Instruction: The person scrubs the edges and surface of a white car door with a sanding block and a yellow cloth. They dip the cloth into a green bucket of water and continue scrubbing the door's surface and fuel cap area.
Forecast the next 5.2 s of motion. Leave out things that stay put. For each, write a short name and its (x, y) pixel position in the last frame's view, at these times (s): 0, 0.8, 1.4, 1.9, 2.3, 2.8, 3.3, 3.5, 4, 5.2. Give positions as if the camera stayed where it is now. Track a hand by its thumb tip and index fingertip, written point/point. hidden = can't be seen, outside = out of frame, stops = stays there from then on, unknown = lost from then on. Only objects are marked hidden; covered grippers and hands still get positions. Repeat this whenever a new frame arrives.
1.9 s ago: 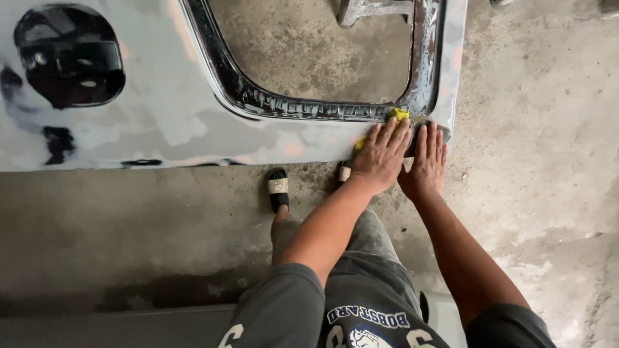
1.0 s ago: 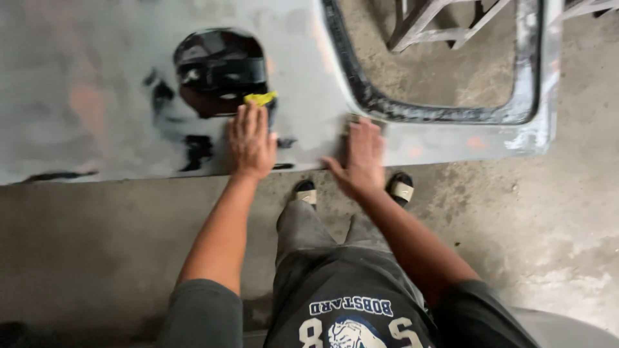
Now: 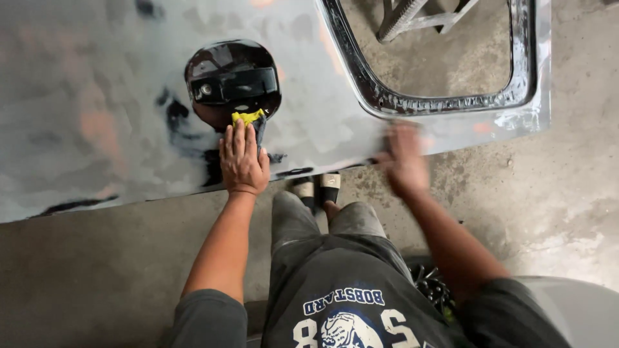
yellow and black cloth: (250, 124) (249, 125) (250, 123) (250, 122) (250, 123) (250, 123) (250, 122) (248, 122) (384, 123) (195, 152)
dark sanding block: (402, 132) (436, 138) (389, 110) (353, 146) (300, 123) (326, 83) (354, 105) (291, 139) (442, 125) (311, 139)
left hand: (264, 150)/(251, 124) (265, 151)/(251, 125) (265, 152)/(251, 125) (264, 150)/(250, 125) (264, 152)/(249, 126) (264, 151)/(249, 126) (264, 151)/(250, 124) (264, 151)/(249, 124) (385, 146)/(398, 126) (228, 170)/(205, 148)
right hand: (378, 154)/(397, 124) (403, 150)/(435, 129) (361, 137)/(384, 107) (345, 181)/(343, 143) (288, 159)/(297, 118) (304, 120)/(321, 80) (331, 143)/(347, 102) (282, 184)/(280, 142) (420, 142)/(440, 121) (293, 174)/(307, 136)

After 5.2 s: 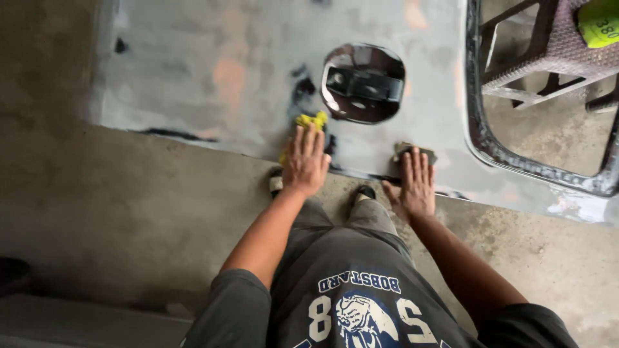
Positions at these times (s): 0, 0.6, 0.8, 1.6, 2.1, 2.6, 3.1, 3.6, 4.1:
yellow and black cloth: (309, 130) (161, 95) (156, 101) (219, 95) (264, 72) outside (141, 78) (196, 81) (198, 85)
dark sanding block: (414, 157) (299, 133) (295, 136) (250, 141) (293, 90) (277, 98) (269, 9) (274, 56) (151, 63)
left hand: (329, 157)/(319, 130) (184, 122)/(167, 97) (176, 127)/(162, 103) (240, 126)/(239, 103) (274, 103)/(279, 79) (287, 22)/outside (165, 97)/(150, 79) (208, 115)/(207, 84) (138, 102)/(131, 74)
right hand: (384, 182)/(409, 152) (281, 166)/(303, 132) (280, 166)/(300, 133) (246, 179)/(252, 143) (278, 130)/(292, 95) (273, 144)/(276, 108) (257, 51)/(274, 12) (264, 79)/(287, 58) (153, 114)/(157, 83)

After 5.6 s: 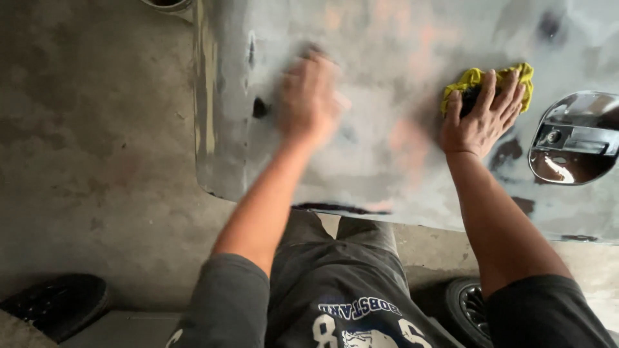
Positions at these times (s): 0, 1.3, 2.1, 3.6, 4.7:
yellow and black cloth: (484, 92) (435, 135) (428, 160) (429, 159) (431, 143)
dark sanding block: (312, 58) (346, 162) (297, 183) (354, 186) (299, 99)
left hand: (340, 96)/(329, 60) (384, 204)/(361, 156) (323, 209)/(312, 182) (360, 222)/(365, 189) (325, 133)/(305, 94)
right hand: (453, 92)/(491, 70) (403, 154)/(422, 119) (404, 170)/(424, 137) (400, 162)/(426, 132) (401, 169)/(416, 128)

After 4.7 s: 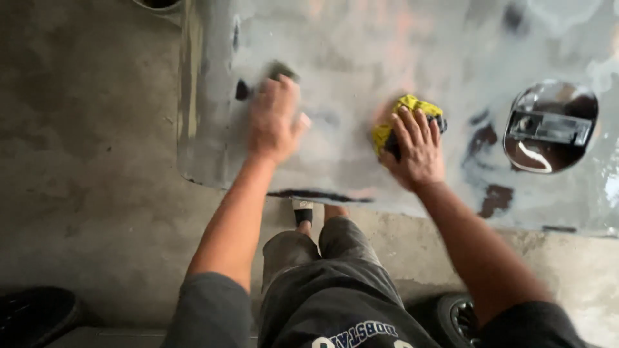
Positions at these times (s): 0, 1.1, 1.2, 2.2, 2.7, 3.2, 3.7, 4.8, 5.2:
yellow and black cloth: (409, 124) (452, 90) (452, 91) (453, 92) (452, 94) (451, 95) (453, 95) (423, 70) (251, 84)
dark sanding block: (281, 78) (337, 62) (398, 109) (322, 54) (314, 33) (263, 61) (277, 69) (257, 120) (220, 138)
left hand: (307, 118)/(288, 77) (363, 105)/(336, 58) (382, 142)/(387, 110) (349, 93)/(330, 59) (351, 71)/(325, 36) (312, 89)/(275, 62) (315, 101)/(288, 69) (289, 153)/(265, 125) (261, 160)/(228, 141)
right hand: (383, 156)/(396, 115) (417, 110)/(449, 77) (419, 110)/(450, 77) (419, 112)/(449, 78) (422, 111)/(448, 79) (423, 110)/(448, 79) (424, 111)/(450, 80) (400, 96)/(416, 60) (248, 112)/(238, 76)

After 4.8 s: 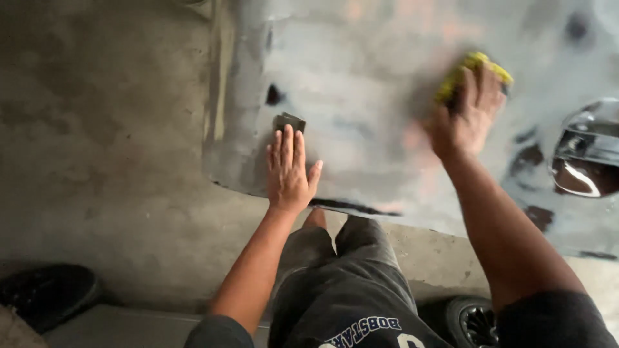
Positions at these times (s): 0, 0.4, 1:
yellow and black cloth: (472, 81) (284, 88) (353, 56)
dark sanding block: (289, 127) (250, 143) (253, 145)
left hand: (320, 162)/(297, 132) (290, 167)/(257, 146) (295, 175)/(261, 149)
right hand: (442, 107)/(465, 70) (279, 116)/(272, 78) (328, 84)/(336, 43)

